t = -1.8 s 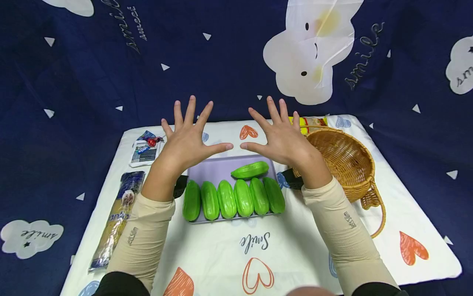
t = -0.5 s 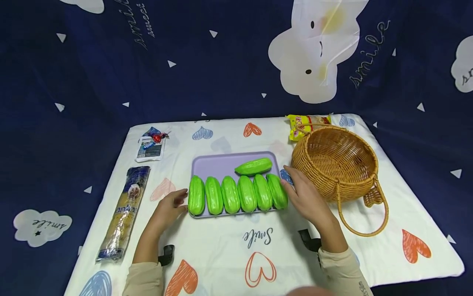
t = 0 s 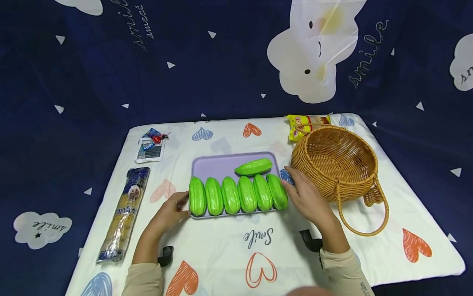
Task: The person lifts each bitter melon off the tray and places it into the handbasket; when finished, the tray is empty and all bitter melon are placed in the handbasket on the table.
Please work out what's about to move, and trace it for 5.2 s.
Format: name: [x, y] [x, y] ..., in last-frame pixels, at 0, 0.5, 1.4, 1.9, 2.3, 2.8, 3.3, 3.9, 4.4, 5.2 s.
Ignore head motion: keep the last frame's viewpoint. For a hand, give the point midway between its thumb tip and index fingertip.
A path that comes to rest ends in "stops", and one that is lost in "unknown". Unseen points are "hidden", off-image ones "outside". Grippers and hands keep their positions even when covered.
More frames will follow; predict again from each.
green bitter melon: [278, 192] [278, 192] [275, 187] [284, 174] [308, 156] [330, 148] [335, 153] [333, 163] [331, 172] [331, 172]
right hand: [279, 174] [276, 176] [271, 189] [281, 175] [305, 158] [327, 149] [332, 153] [324, 154] [261, 181] [256, 191]

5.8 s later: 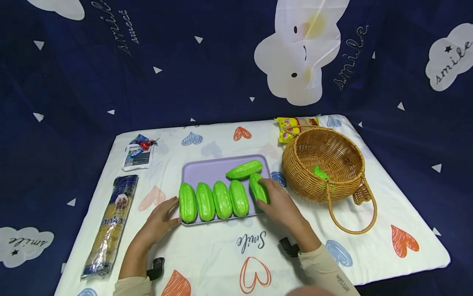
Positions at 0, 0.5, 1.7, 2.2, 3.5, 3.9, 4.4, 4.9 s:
green bitter melon: [259, 189] [282, 168] [329, 150] [327, 155] [305, 162] stops
green bitter melon: [239, 198] [239, 198] [239, 198] [239, 198] [239, 198] [237, 197] [239, 196] [250, 188]
right hand: [253, 191] [276, 171] [324, 152] [323, 156] [237, 191] [229, 199] [233, 198] [246, 189]

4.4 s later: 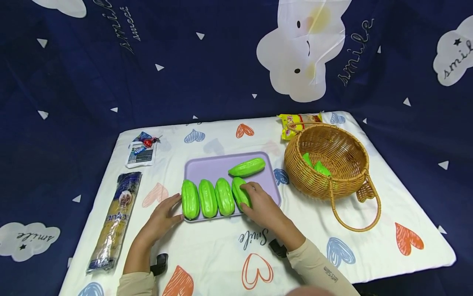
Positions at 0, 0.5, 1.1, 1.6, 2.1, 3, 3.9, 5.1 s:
green bitter melon: [241, 193] [252, 186] [297, 155] [323, 151] [329, 153] [322, 164] stops
green bitter melon: [225, 197] [225, 197] [225, 197] [225, 197] [225, 197] [225, 197] [224, 196] [245, 175]
right hand: [235, 195] [248, 187] [297, 159] [321, 153] [325, 156] [311, 156] [217, 201] [241, 180]

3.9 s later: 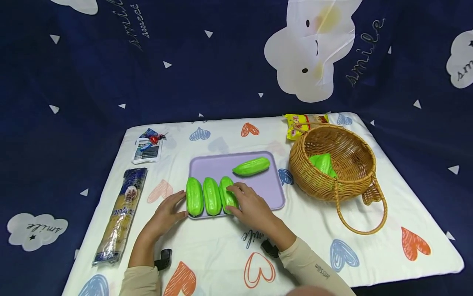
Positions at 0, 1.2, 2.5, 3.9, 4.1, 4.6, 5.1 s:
green bitter melon: [228, 194] [250, 174] [337, 152] hidden hidden hidden hidden
right hand: [221, 199] [246, 179] [334, 154] [213, 201] [208, 204] [205, 206] [208, 203]

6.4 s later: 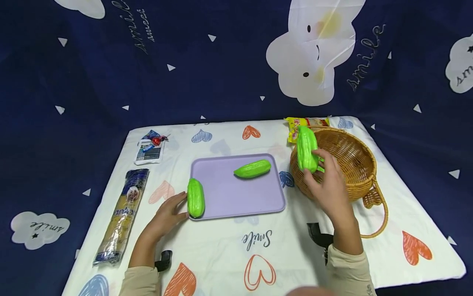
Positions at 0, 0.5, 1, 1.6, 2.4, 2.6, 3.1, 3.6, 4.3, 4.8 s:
green bitter melon: [307, 150] [335, 153] [322, 159] [315, 156] stops
green bitter melon: [196, 198] [196, 198] [196, 198] [196, 198] [195, 197] [195, 197] [195, 197] [213, 183] [301, 147] [340, 150]
right hand: [305, 162] [333, 161] [329, 161] [230, 184] [187, 204] [186, 202] [190, 199] [209, 186] [298, 155] [338, 154]

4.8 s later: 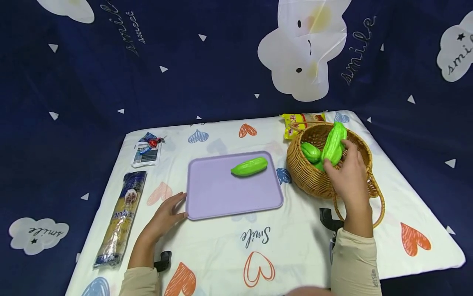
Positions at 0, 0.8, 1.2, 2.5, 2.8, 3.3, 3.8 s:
green bitter melon: [334, 145] [345, 169] [345, 169] [345, 169] [345, 169] hidden hidden
green bitter melon: [250, 167] [250, 167] [244, 167] [245, 164] [266, 153] [326, 142] [338, 154]
right hand: [332, 148] [304, 147] [239, 163] [245, 163] [265, 153] [327, 141] [332, 145]

